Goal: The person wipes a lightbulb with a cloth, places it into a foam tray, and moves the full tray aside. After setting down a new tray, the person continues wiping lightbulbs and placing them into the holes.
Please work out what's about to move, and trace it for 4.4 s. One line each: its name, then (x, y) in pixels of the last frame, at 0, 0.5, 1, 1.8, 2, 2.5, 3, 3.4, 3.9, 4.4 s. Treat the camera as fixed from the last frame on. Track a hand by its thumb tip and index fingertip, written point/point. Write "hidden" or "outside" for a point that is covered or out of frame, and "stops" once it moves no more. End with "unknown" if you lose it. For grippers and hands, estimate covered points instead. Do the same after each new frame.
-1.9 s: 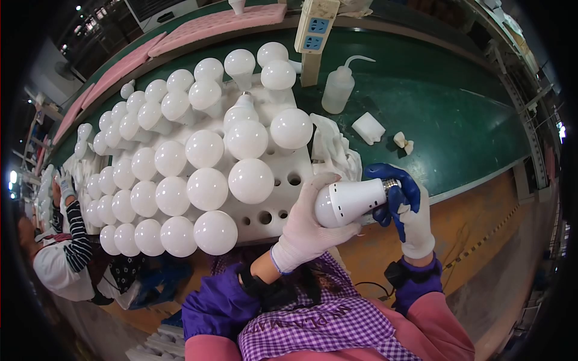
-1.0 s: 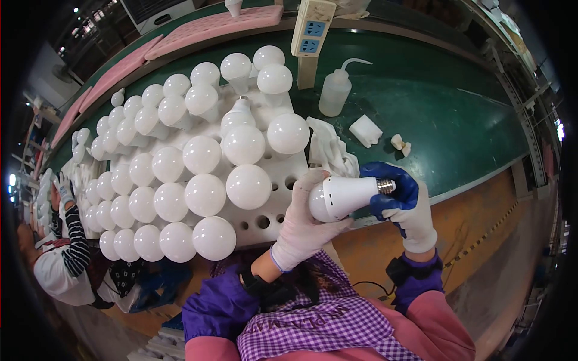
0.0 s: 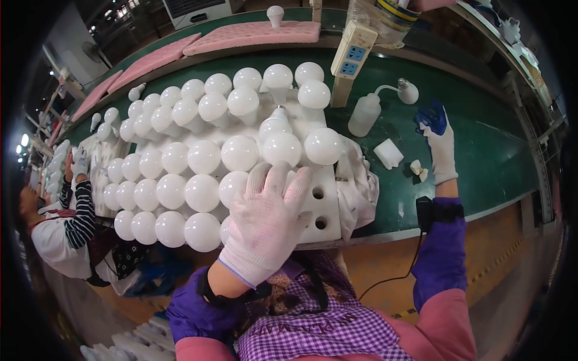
white LED bulb: (237, 188) (326, 202) (338, 209) (347, 208) (346, 209) (317, 205) (314, 205) stops
small cleaning wad: (419, 170) (419, 170) (419, 170) (419, 170) (419, 170) (416, 166) (351, 188) (340, 198) (354, 180) (339, 200)
left hand: (302, 215)/(309, 170) (330, 224)/(311, 177) (340, 228)/(330, 192) (344, 221)/(335, 194) (353, 233)/(333, 191) (318, 220)/(304, 195) (320, 223)/(301, 197) (318, 223)/(300, 198) (315, 223)/(301, 200) (321, 229)/(302, 198)
right hand: (425, 123)/(428, 107) (367, 192)/(350, 182) (366, 225)/(363, 187) (385, 191)/(372, 173) (386, 189)/(371, 173) (422, 170)/(432, 162) (347, 201)/(356, 180) (341, 210)/(348, 191) (351, 193)/(361, 172) (348, 217)/(351, 191)

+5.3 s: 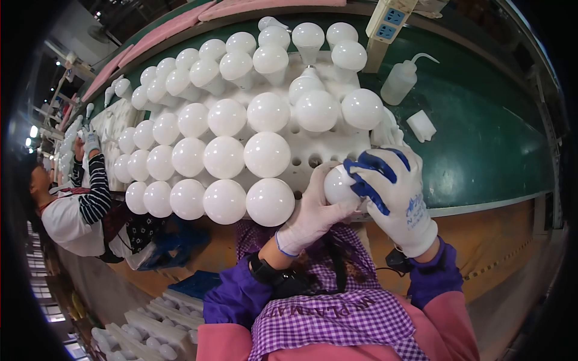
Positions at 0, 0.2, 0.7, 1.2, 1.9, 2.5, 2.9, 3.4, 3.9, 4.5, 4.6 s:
white LED bulb: (343, 183) (353, 176) (354, 169) (351, 166) (356, 164) (380, 180) (387, 192) (387, 177) (390, 186) (378, 171) (376, 168)
small cleaning wad: (367, 191) (364, 197) (390, 192) (446, 165) (453, 149) stops
white cloth: (388, 134) (388, 134) (388, 134) (388, 134) (394, 189) (389, 204) (402, 218) (393, 203) (393, 214) (400, 197) (409, 187)
left hand: (359, 204)/(343, 167) (352, 200)/(340, 168) (342, 189)/(350, 165) (313, 169)/(349, 164) (361, 191)/(335, 154) (374, 210)/(358, 164) (358, 179)/(384, 190) (372, 205)/(359, 167) (368, 181)/(378, 171) (344, 167)/(369, 165) (348, 173)/(360, 160)
right hand: (368, 193)/(354, 171) (381, 207)/(367, 189) (404, 214)/(400, 190) (447, 165)/(456, 152) (395, 200)/(395, 158) (376, 202)/(385, 154) (408, 182)/(395, 161) (382, 203)/(385, 161) (384, 210)/(385, 171) (404, 203)/(408, 171) (408, 182)/(414, 166)

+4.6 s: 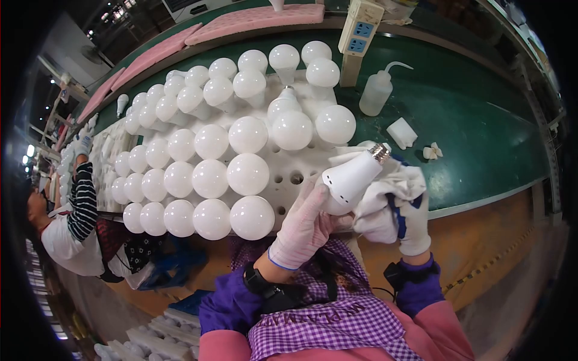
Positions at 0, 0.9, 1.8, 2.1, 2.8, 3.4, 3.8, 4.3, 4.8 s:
white LED bulb: (352, 180) (332, 27) stops
white LED bulb: (252, 218) (205, 219) (321, 205) (336, 204) (341, 194) (340, 25) stops
white LED bulb: (335, 125) (335, 125) (335, 125) (335, 125) (335, 125) (334, 119) (351, 142) (349, 173) (350, 185)
white cloth: (386, 194) (374, 136) stops
left hand: (321, 186)/(336, 173) (272, 244)/(282, 200) (329, 231)/(310, 179) (310, 203)/(331, 195) (345, 227)/(323, 173) (342, 151)/(348, 106) (359, 166)/(340, 118) (356, 199)/(333, 148) (333, 187)/(344, 175)
right hand: (387, 190)/(392, 173) (436, 100)/(440, 84) (365, 189)/(354, 183) (367, 207)/(361, 173) (361, 204)/(366, 170) (432, 105)/(432, 87) (387, 152)/(368, 145) (382, 168)/(374, 160) (368, 194)/(370, 159)

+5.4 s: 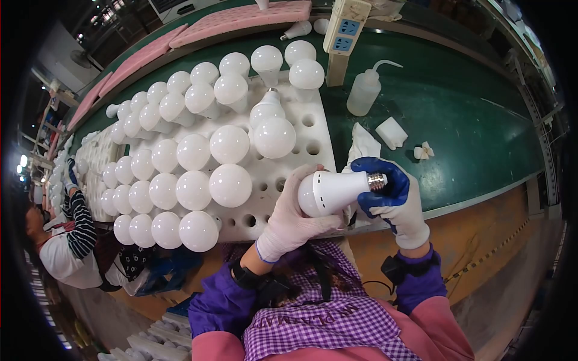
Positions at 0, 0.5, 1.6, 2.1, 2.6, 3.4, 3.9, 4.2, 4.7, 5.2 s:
white LED bulb: (337, 191) (339, 194) hidden (308, 53) (308, 53) hidden hidden hidden hidden hidden
white LED bulb: (275, 137) (275, 137) (314, 176) (315, 194) (318, 194) (314, 194) (317, 202) (316, 202) (317, 197) (312, 201)
left hand: (343, 223)/(321, 169) (337, 219)/(325, 173) (323, 200)/(284, 155) (297, 212)/(308, 179) (318, 229)/(301, 174) (319, 209)/(290, 173) (266, 184)/(289, 177) (290, 195)/(299, 178) (299, 212)/(292, 170) (291, 206)/(290, 174)
right hand: (357, 202)/(360, 163) (362, 202)/(362, 165) (348, 161)/(335, 152) (340, 200)/(338, 165) (344, 200)/(338, 162) (334, 203)/(340, 178) (340, 211)/(347, 187) (340, 209)/(345, 186) (346, 201)/(346, 182) (340, 208)/(343, 183)

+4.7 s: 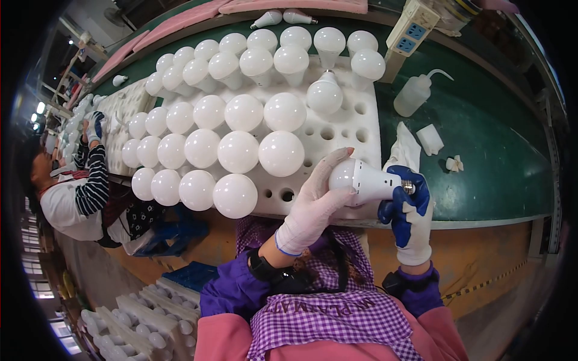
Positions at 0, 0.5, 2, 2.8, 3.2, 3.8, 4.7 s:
white LED bulb: (367, 182) (360, 185) (355, 176) (355, 170) (354, 170) (351, 170) (351, 178)
left hand: (352, 192)/(348, 150) (345, 185)/(344, 155) (345, 172)/(336, 144) (344, 183)/(326, 138) (344, 173)/(330, 135) (343, 171)/(326, 133) (339, 171)/(332, 140)
right hand: (393, 191)/(394, 174) (385, 197)/(391, 174) (373, 192)/(381, 170) (371, 194)/(384, 173) (354, 207)/(380, 195) (349, 212)/(377, 201) (348, 216)/(375, 206)

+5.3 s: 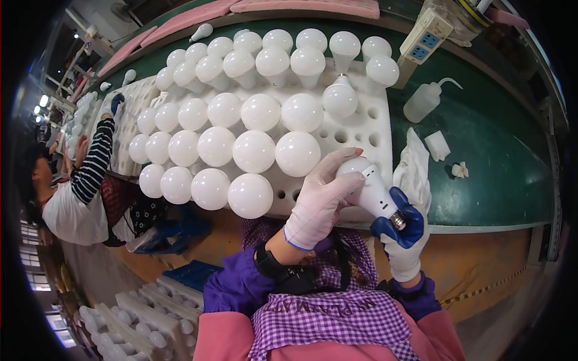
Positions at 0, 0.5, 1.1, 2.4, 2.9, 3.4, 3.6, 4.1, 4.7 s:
white LED bulb: (368, 188) (370, 193) (374, 193) (382, 199) (378, 206) (385, 202) (384, 200) (383, 191) (378, 193)
left hand: (356, 179)/(356, 149) (356, 179)/(359, 157) (361, 182)/(362, 159) (352, 207)/(354, 181) (350, 204)/(350, 192) (349, 196)/(347, 186) (361, 205)/(357, 169) (370, 211)/(363, 162) (368, 208)/(363, 165)
right hand: (376, 225)/(396, 207) (382, 223)/(401, 202) (387, 224)/(403, 200) (392, 229)/(414, 208) (387, 239)/(411, 220) (408, 223)/(418, 201) (413, 206)/(410, 191) (410, 203)/(410, 187) (392, 220)/(405, 195)

